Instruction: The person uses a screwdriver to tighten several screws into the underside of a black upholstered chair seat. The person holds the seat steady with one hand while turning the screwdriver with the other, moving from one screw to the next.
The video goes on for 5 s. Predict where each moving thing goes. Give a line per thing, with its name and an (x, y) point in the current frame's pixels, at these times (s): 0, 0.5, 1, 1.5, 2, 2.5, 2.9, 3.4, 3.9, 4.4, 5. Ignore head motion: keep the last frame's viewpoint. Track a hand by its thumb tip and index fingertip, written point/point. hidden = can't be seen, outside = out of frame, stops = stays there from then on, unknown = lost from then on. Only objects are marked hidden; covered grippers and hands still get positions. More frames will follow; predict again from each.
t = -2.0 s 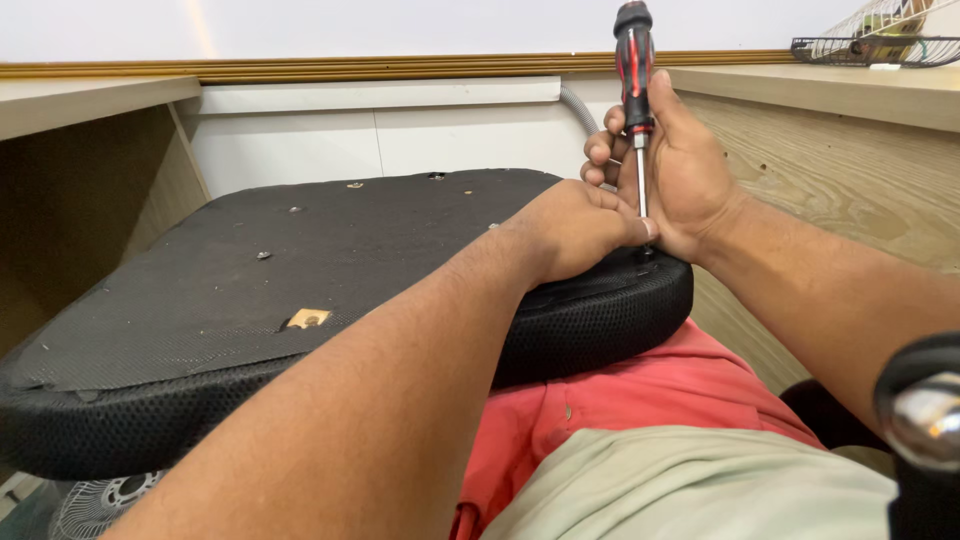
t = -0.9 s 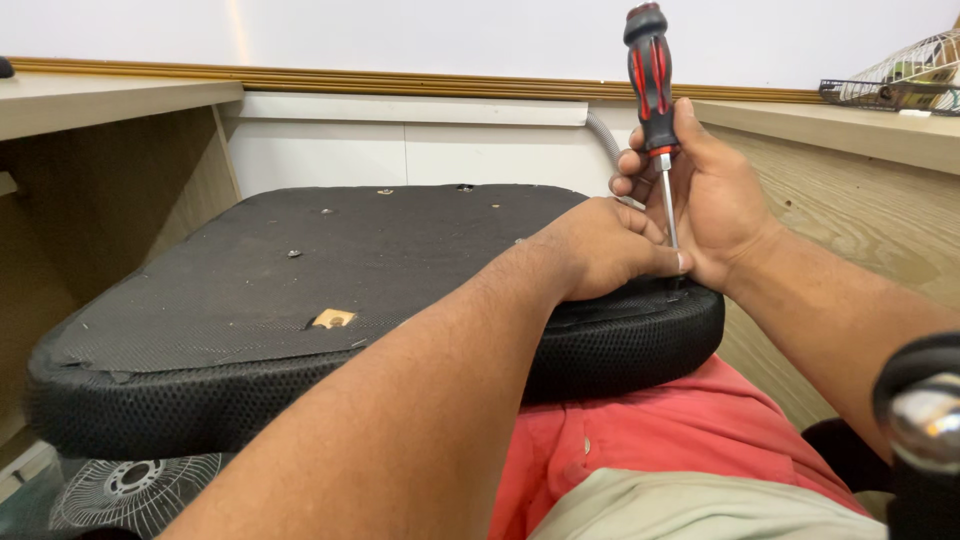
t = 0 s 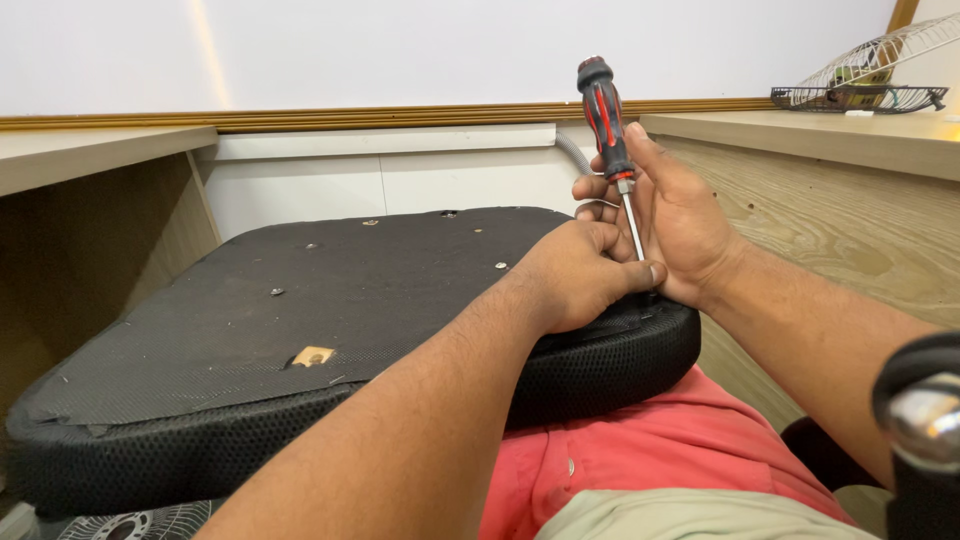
red and black screwdriver: (621, 172) (623, 154) (620, 167) (607, 186) (609, 172) (612, 181) (613, 193) (593, 220) (555, 240) (538, 231) (540, 219)
black upholstered chair seat: (360, 330) (350, 326) (345, 337) (343, 337) (341, 342) (353, 350) (343, 357) (348, 373) (365, 377) (349, 338) (360, 367)
left hand: (658, 275)/(626, 286) (651, 266)/(628, 277) (646, 252)/(633, 278) (651, 276)/(615, 285) (658, 289)/(618, 291) (657, 299)/(630, 297) (663, 322)/(624, 319) (641, 337)/(620, 348) (659, 359)/(645, 359) (628, 357)/(609, 352) (640, 334)/(632, 337)
right hand: (642, 126)/(597, 164) (651, 134)/(594, 159) (639, 148)/(598, 161) (621, 160)/(591, 180) (632, 147)/(577, 177) (636, 156)/(595, 195) (637, 167)/(602, 213) (597, 172)/(608, 241) (515, 219)/(554, 242) (502, 220)/(535, 238) (515, 229)/(547, 252)

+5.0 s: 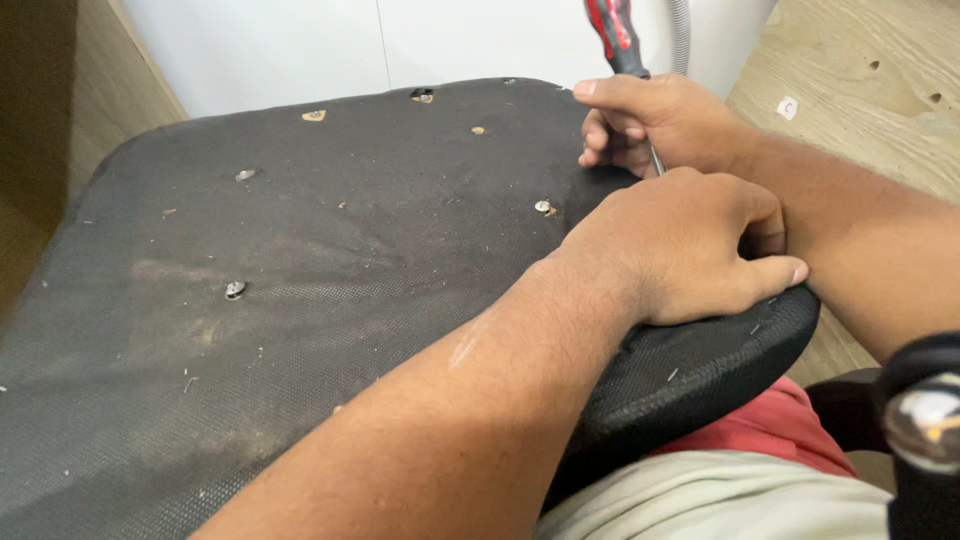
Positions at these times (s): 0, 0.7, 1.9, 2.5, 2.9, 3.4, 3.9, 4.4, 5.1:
red and black screwdriver: (630, 69) (763, 21) (757, 66) (754, 69) (746, 68) (775, 68) (799, 58) (775, 57) (779, 53)
black upholstered chair seat: (367, 307) (345, 317) (344, 314) (353, 318) (346, 319) (343, 320) (346, 311) (350, 294) (345, 298)
small dark screw: hidden hidden (749, 251) (762, 258) (754, 254) (762, 261) (766, 254) (763, 250) (768, 245)
left hand: (790, 276)/(755, 265) (781, 257)/(743, 244) (772, 238)/(725, 234) (789, 226)/(735, 223) (784, 214)/(749, 222) (802, 206)/(749, 235) (812, 210)/(746, 229) (785, 219)/(737, 213) (806, 195)/(755, 212)
right hand: (583, 86)/(635, 128) (706, 42)/(765, 102) outside/(719, 39) outside/(704, 57) outside/(710, 44) outside/(741, 64) outside/(742, 37) outside/(749, 68) outside/(739, 55)

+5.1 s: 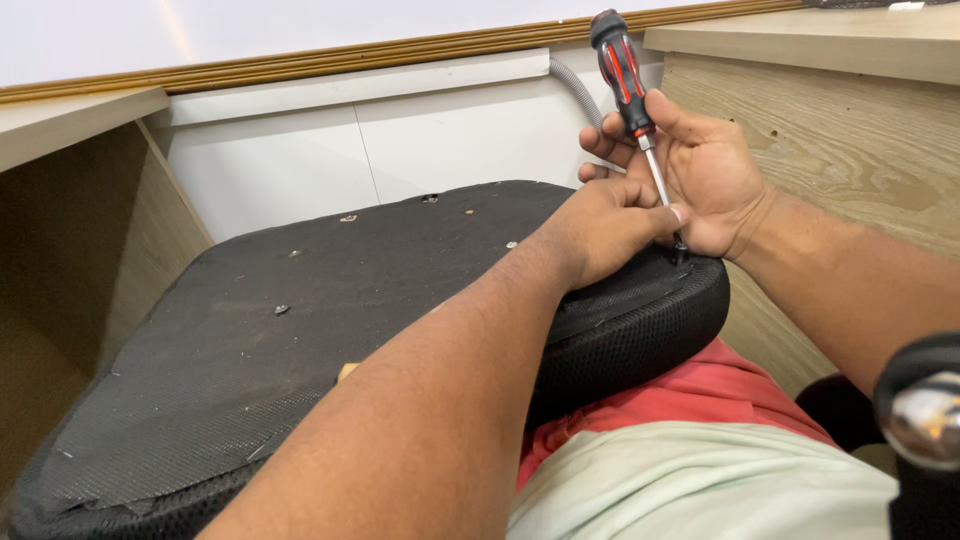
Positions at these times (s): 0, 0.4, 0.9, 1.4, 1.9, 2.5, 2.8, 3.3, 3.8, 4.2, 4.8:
red and black screwdriver: (641, 129) (635, 137) (643, 135) (650, 140) (654, 139) (653, 153) (649, 158) (650, 156) stops
left hand: (689, 213)/(667, 235) (687, 220)/(660, 237) (693, 226)/(651, 247) (690, 233)/(657, 250) (696, 262)/(671, 254) (691, 247)/(683, 249) (691, 236)/(668, 236) (711, 236)/(661, 192) (694, 248)/(657, 201) (703, 247)/(651, 191) (709, 237)/(663, 194)
right hand: (659, 91)/(616, 133) (652, 101)/(619, 139) (662, 90)/(629, 132) (696, 69)/(628, 140) (666, 103)/(643, 139) (643, 118)/(636, 148) (639, 126)/(633, 154) (629, 123)/(637, 150) stops

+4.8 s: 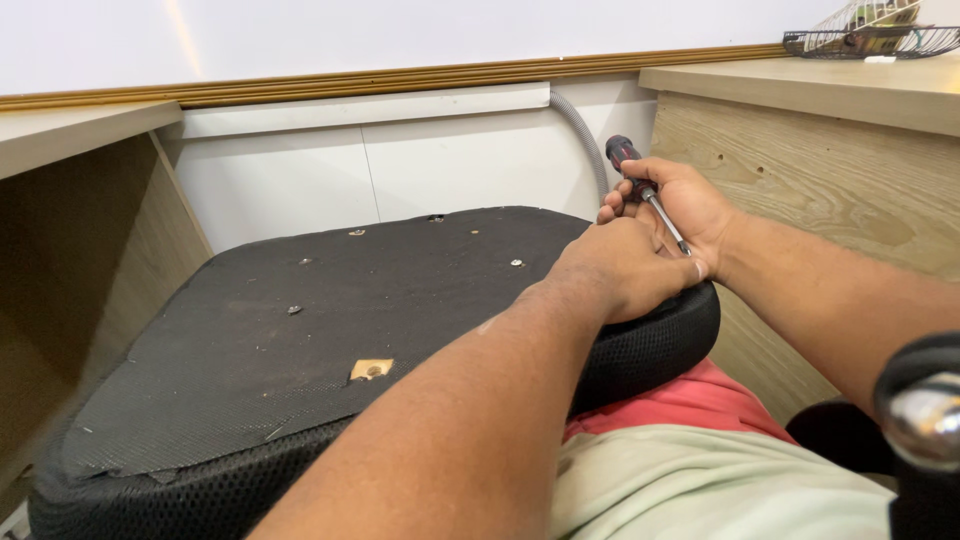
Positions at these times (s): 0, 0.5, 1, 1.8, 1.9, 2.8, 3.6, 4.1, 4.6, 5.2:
left hand: (694, 271)/(652, 229) (683, 272)/(669, 267) (681, 270)/(679, 260) (681, 270)/(685, 256) (682, 269)/(685, 264) (688, 266)/(667, 270) (685, 268)/(665, 268) (679, 259)/(660, 257) (687, 265)/(690, 254) (684, 262)/(656, 254)
right hand: (624, 165)/(632, 188) (629, 162)/(635, 186) (630, 157)/(638, 183) (633, 158)/(638, 183) (632, 159)/(637, 184) (634, 158)/(639, 181) stops

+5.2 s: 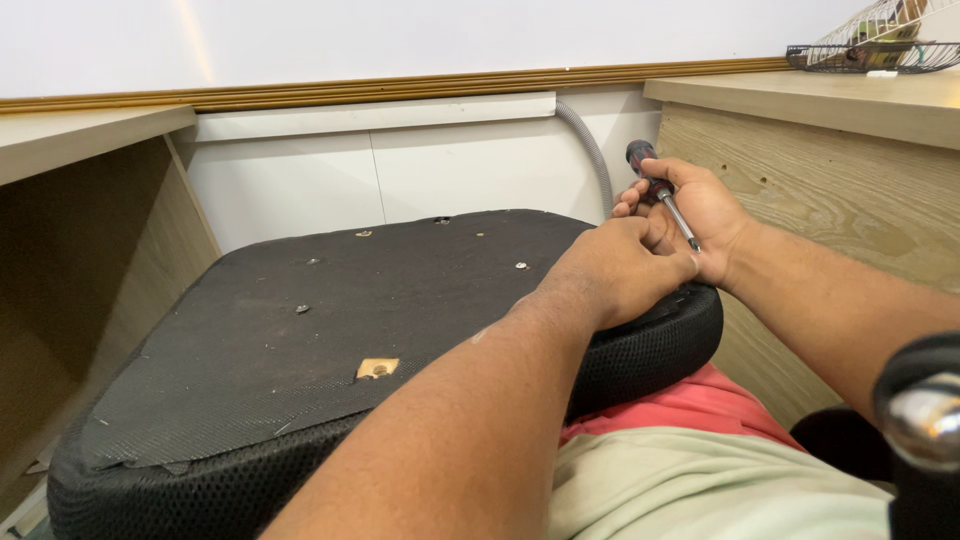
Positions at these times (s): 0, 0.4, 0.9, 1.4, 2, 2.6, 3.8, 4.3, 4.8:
left hand: (687, 269)/(659, 260) (691, 276)/(677, 268) (695, 281)/(678, 275) (692, 279)/(659, 280) (695, 276)/(674, 274) (695, 277)/(667, 276) (694, 295)/(671, 289) (692, 291)/(660, 294) (692, 288)/(659, 277)

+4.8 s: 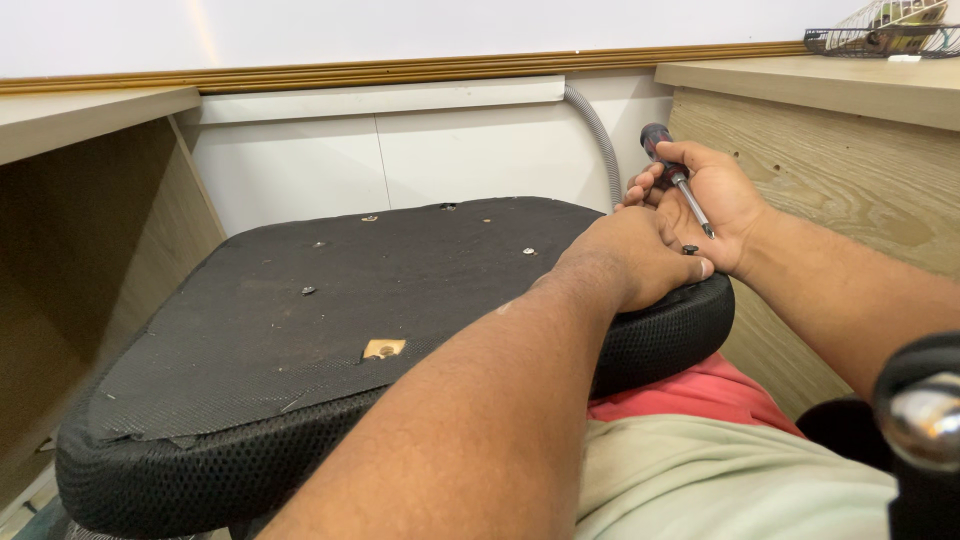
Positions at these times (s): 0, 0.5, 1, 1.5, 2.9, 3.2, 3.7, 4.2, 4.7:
red and black screwdriver: (675, 175) (674, 175) (667, 181) (665, 185) (670, 158) (680, 155) (675, 159) (663, 162) (672, 160)
black upholstered chair seat: (391, 314) (392, 316) (392, 318) (390, 322) (389, 305) (389, 292) (393, 291) (406, 293) (396, 296)
small dark screw: (690, 251) (692, 249) (696, 254) (695, 251) (697, 227) (701, 225) (701, 226) (723, 235) (712, 234)
left hand: (702, 275)/(668, 265) (705, 274)/(669, 258) (697, 280)/(692, 273) (713, 282)/(689, 265) (725, 252)/(692, 196) (713, 255)/(696, 248) (711, 256)/(692, 249) (755, 267)/(701, 222) (738, 264)/(707, 259)
right hand: (659, 145)/(664, 169) (659, 147)/(664, 171) (647, 152)/(651, 177) (644, 156)/(648, 178) (655, 130)/(660, 156) (662, 124)/(672, 150) (655, 128)/(664, 154) (638, 133)/(648, 156) (649, 132)/(649, 153)

